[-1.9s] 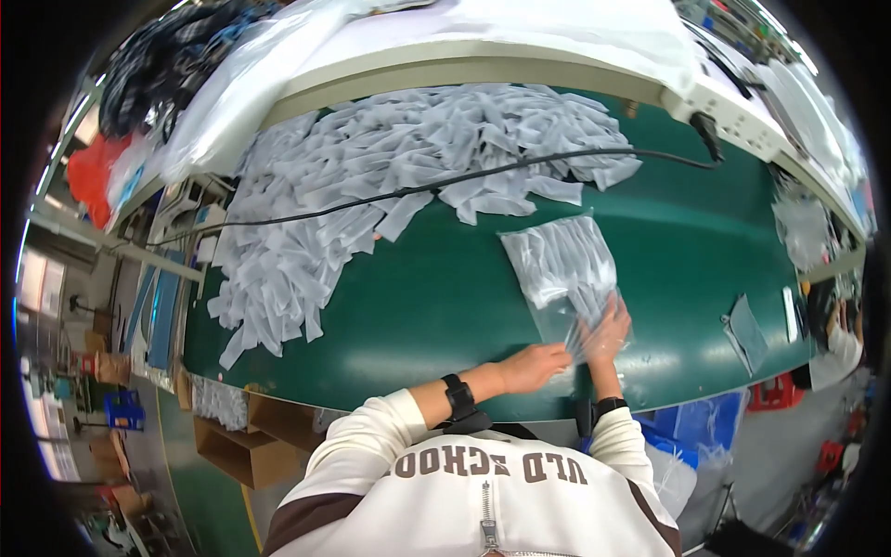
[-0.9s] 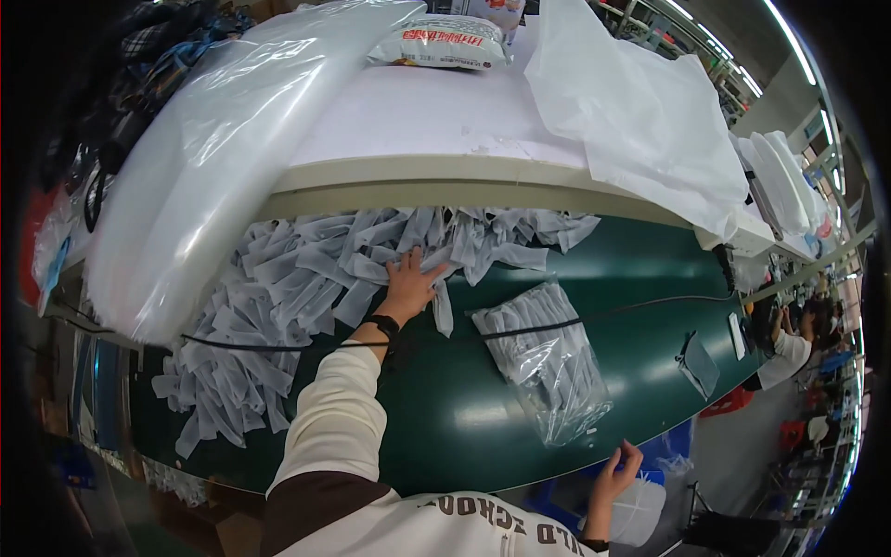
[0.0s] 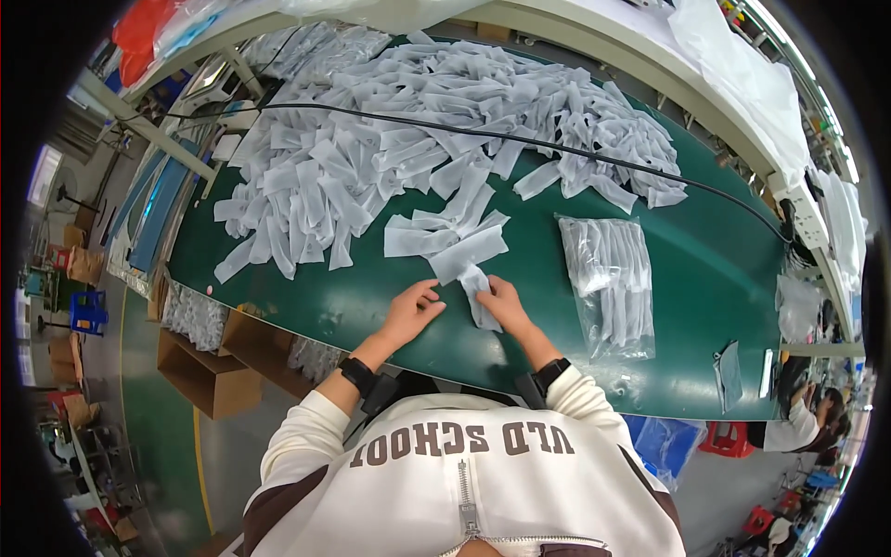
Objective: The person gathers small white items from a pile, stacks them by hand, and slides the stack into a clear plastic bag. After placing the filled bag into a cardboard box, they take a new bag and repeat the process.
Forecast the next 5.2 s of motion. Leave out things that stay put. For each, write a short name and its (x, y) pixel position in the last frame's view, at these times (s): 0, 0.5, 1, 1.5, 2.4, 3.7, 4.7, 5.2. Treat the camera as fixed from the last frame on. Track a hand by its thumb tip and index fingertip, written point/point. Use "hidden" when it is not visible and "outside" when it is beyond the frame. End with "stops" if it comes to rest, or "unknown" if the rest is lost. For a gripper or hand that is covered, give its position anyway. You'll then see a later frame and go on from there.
second stack of white sleeves: (479, 297) (451, 313) (463, 332) (463, 318) (470, 317) (453, 311) (435, 316) (436, 312)
white translucent sleeve: (468, 253) (468, 253) (465, 266) (469, 309) hidden hidden hidden hidden
white translucent sleeve: (416, 241) (416, 241) (416, 241) (416, 241) (416, 241) (416, 241) (414, 229) (427, 285)
left hand: (437, 303)/(440, 283) (431, 304)/(424, 307) (446, 336)/(449, 330) (447, 326)/(454, 314) (454, 334)/(462, 316) (460, 333)/(465, 296) (435, 341)/(441, 304) (433, 339)/(437, 296)
right hand: (469, 296)/(478, 289) (466, 330)/(470, 320) (485, 269)/(484, 257) (478, 277)/(476, 266) (475, 317)/(480, 297) (473, 330)/(469, 300) (441, 250)/(441, 236) (453, 320)/(446, 286)

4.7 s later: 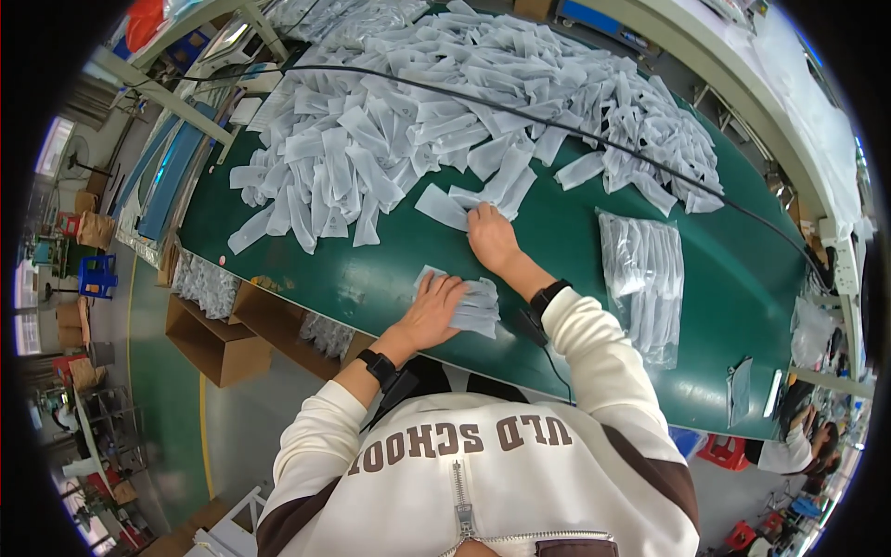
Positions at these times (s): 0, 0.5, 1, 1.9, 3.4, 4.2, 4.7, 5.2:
second stack of white sleeves: (461, 302) (462, 299) (456, 292) (625, 370) (623, 318) hidden hidden hidden
third stack of white sleeves: hidden hidden hidden hidden hidden hidden (496, 278) (468, 314)
white translucent sleeve: (447, 210) (457, 272) hidden hidden hidden hidden hidden hidden
white translucent sleeve: hidden hidden hidden hidden hidden (462, 206) (459, 241) (460, 252)
white translucent sleeve: hidden hidden hidden hidden hidden (513, 192) (511, 241) (511, 241)
left hand: (458, 328)/(469, 291) (457, 326)/(466, 282) (453, 319)/(475, 272) (625, 348)/(622, 341) (593, 351)/(592, 345) (508, 219)/(509, 186) (480, 279)/(492, 265) (439, 321)/(449, 301)
right hand: (472, 233)/(474, 218) (480, 309)/(476, 272) (470, 322)/(474, 275) (620, 397)/(618, 377) (611, 338)/(616, 344) (631, 370)/(631, 373) (518, 281)/(513, 265) (473, 290)/(482, 275)

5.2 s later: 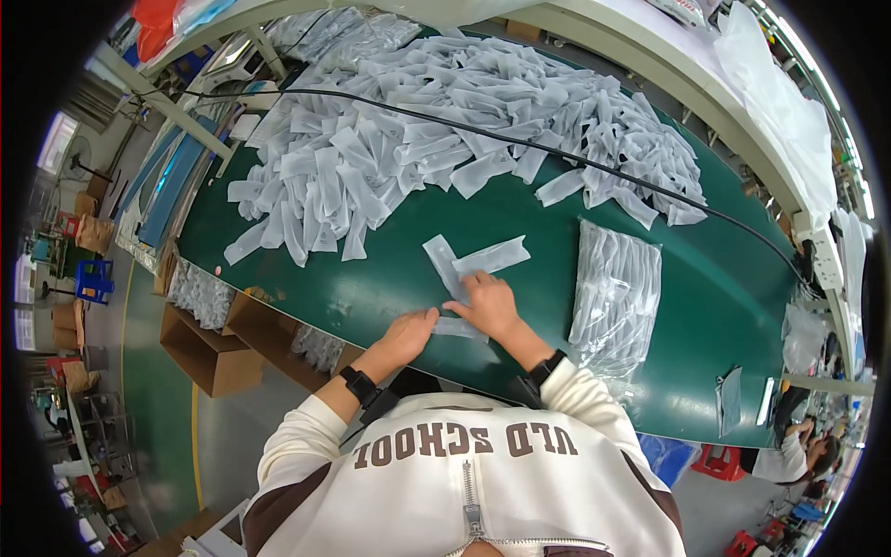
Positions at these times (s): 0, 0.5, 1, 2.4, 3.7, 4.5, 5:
third stack of white sleeves: (454, 327) (464, 328) (462, 329) (470, 329) (472, 319) (473, 323) (477, 329)
white translucent sleeve: (447, 267) (482, 288) (469, 323) hidden hidden hidden hidden
white translucent sleeve: (560, 188) (560, 188) (560, 188) (560, 188) (560, 188) (536, 166) (541, 221)
left hand: (426, 334)/(436, 315) (445, 340)/(456, 320) (446, 337)/(454, 322) (460, 337)/(474, 318) (460, 334)/(469, 317) (465, 340)/(480, 308) (463, 341)/(483, 313)
right hand: (458, 304)/(467, 289) (484, 294)/(481, 288) (492, 252)/(487, 255) (486, 282)/(487, 269) (513, 267)/(509, 250) (546, 174)/(544, 161) (539, 226)/(546, 210)

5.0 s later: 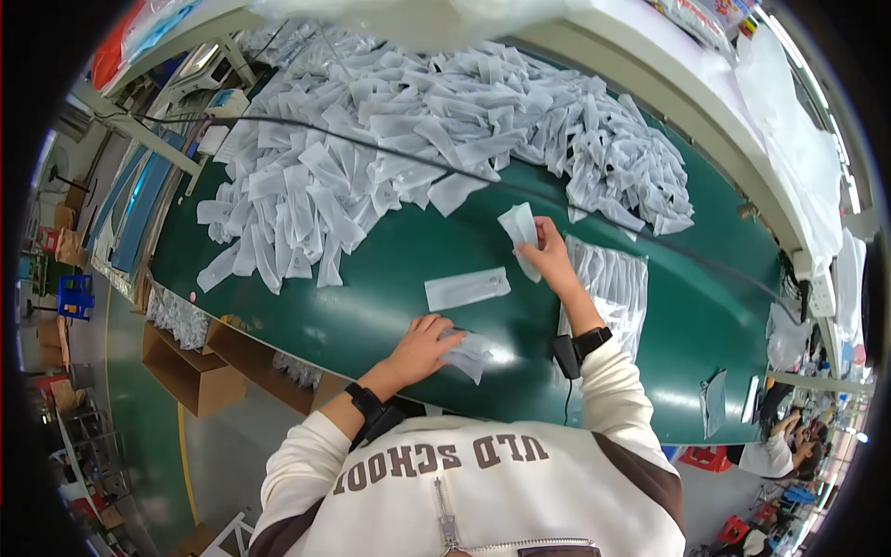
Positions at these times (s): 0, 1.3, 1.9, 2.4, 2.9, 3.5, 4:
clear plastic bag of white items: (611, 294) (611, 294) (611, 294) (611, 294) (611, 294) (608, 323) (605, 312)
third stack of white sleeves: (458, 351) (468, 354) (469, 347) (472, 348) (463, 344) (585, 429) (592, 355)
white translucent sleeve: (466, 288) (457, 283) (477, 327) hidden hidden hidden hidden
white translucent sleeve: (522, 238) (484, 340) hidden hidden hidden hidden hidden
left hand: (445, 362)/(463, 335) (456, 377)/(470, 339) (457, 371)/(469, 329) (458, 373)/(472, 327) (447, 364)/(468, 321) (563, 400)/(588, 378) (588, 380)/(588, 377)
right hand: (519, 241)/(526, 224) (487, 294)/(487, 283) (494, 344)/(499, 335) (494, 354)/(504, 342) (464, 369)/(473, 329) (559, 453)/(596, 434) (569, 381)/(609, 370)

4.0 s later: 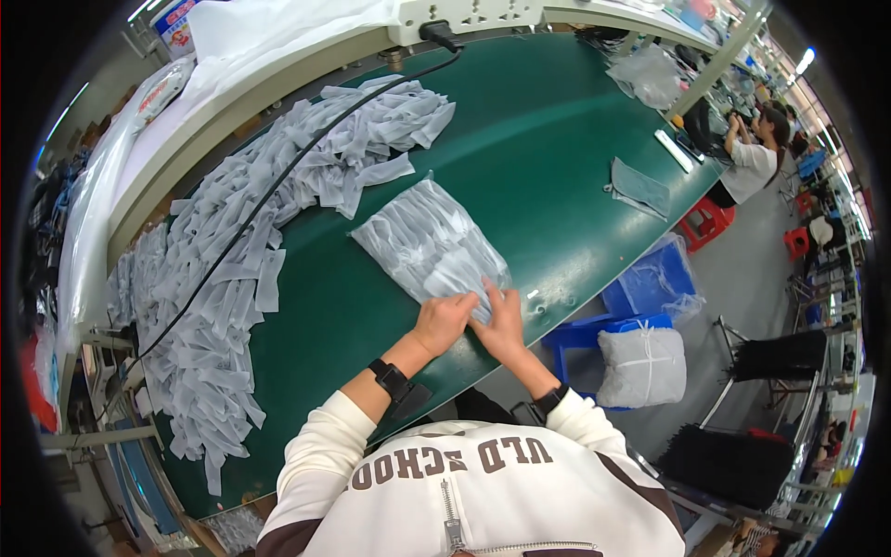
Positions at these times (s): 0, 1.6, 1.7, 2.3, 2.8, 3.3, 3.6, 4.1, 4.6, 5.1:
fourth stack of white sleeves: hidden (334, 308) (333, 309) (327, 361) (325, 378) (328, 375) (336, 387) (356, 385) stops
white translucent sleeve: hidden hidden hidden (349, 322) (355, 366) (377, 350) (361, 364) (361, 380) hidden hidden
white translucent sleeve: hidden (334, 263) (334, 263) (334, 263) (334, 263) (334, 263) (334, 263) (334, 263) (340, 277) (365, 308)
left hand: (472, 307)/(469, 305) (343, 343)/(332, 317) (345, 349)/(334, 322) (334, 385)/(322, 378) (318, 403)/(315, 406) (328, 387)/(314, 377) (338, 402)/(328, 397) (353, 396)/(353, 388) (353, 404)/(353, 394) (354, 404)/(349, 387)
right hand: (472, 319)/(490, 278) (375, 313)/(362, 301) (359, 320)/(344, 308) (339, 319)/(331, 313) (345, 353)/(342, 345) (343, 343)/(340, 337) (374, 360)/(375, 341) (360, 351)/(354, 340) (367, 276)/(352, 263) (331, 291)/(329, 285)

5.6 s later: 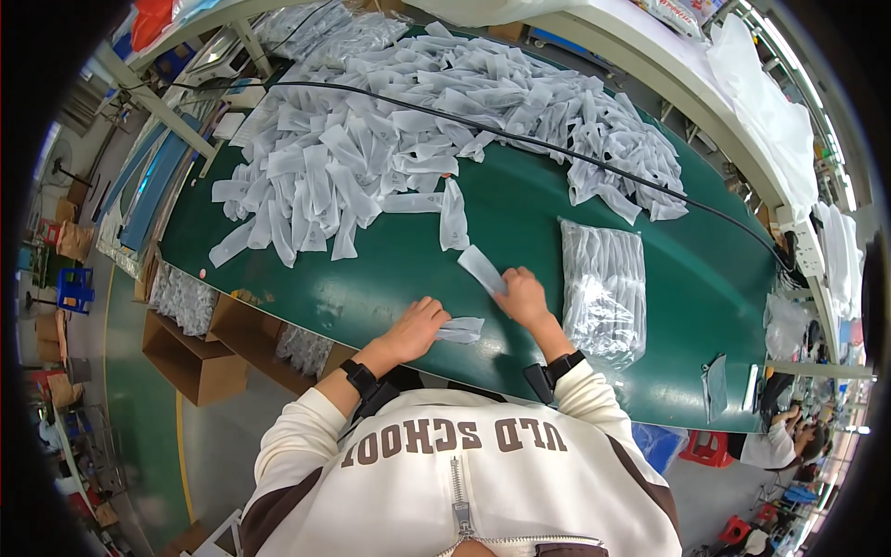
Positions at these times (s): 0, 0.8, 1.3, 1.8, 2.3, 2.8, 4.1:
fourth stack of white sleeves: (451, 329) (450, 326) (451, 327) (452, 326) (449, 321) (446, 331) (440, 309)
white translucent sleeve: (483, 272) (458, 318) hidden hidden hidden hidden hidden
white translucent sleeve: (452, 216) (453, 224) (496, 246) (454, 270) (454, 303) hidden hidden
white translucent sleeve: (414, 202) (414, 202) (414, 202) (414, 202) (414, 202) (424, 244) hidden
left hand: (438, 336)/(446, 323) (435, 339)/(444, 323) (435, 338)/(445, 321) (437, 341)/(450, 312) (434, 341)/(446, 312) (437, 349)/(444, 309) (430, 291)/(434, 273)
right hand: (497, 292)/(505, 278) (459, 242)/(476, 232) (493, 233)/(491, 228) (472, 289)/(475, 266) (450, 276)/(446, 257) (447, 260)/(441, 246) (444, 338)/(455, 289)

